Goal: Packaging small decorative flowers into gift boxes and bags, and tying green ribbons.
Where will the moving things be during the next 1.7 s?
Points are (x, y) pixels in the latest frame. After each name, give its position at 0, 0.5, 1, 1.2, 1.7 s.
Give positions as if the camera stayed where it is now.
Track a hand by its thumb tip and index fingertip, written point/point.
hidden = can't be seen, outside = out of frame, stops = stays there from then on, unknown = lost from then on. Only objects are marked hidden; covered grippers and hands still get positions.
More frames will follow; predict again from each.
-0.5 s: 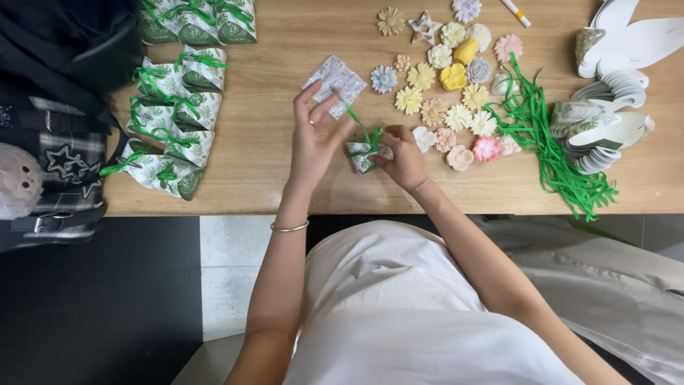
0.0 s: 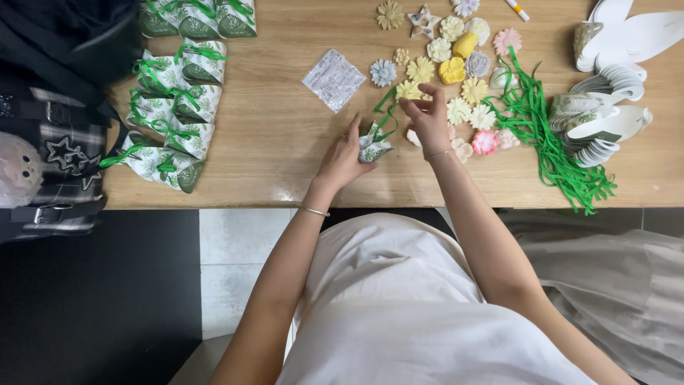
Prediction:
small green and white patterned gift box: (372, 145) (377, 154) (379, 159) (386, 152) (374, 137)
green ribbon: (385, 111) (385, 114) (390, 108) (390, 111) (452, 139)
left hand: (377, 166)/(358, 112) (393, 167)/(379, 147) (395, 175)/(383, 149) (400, 172)/(381, 147) (389, 160)/(366, 106)
right hand: (401, 104)/(410, 93) (379, 141)/(382, 135) (385, 146)/(390, 138) (398, 135)/(405, 130) (494, 115)/(487, 121)

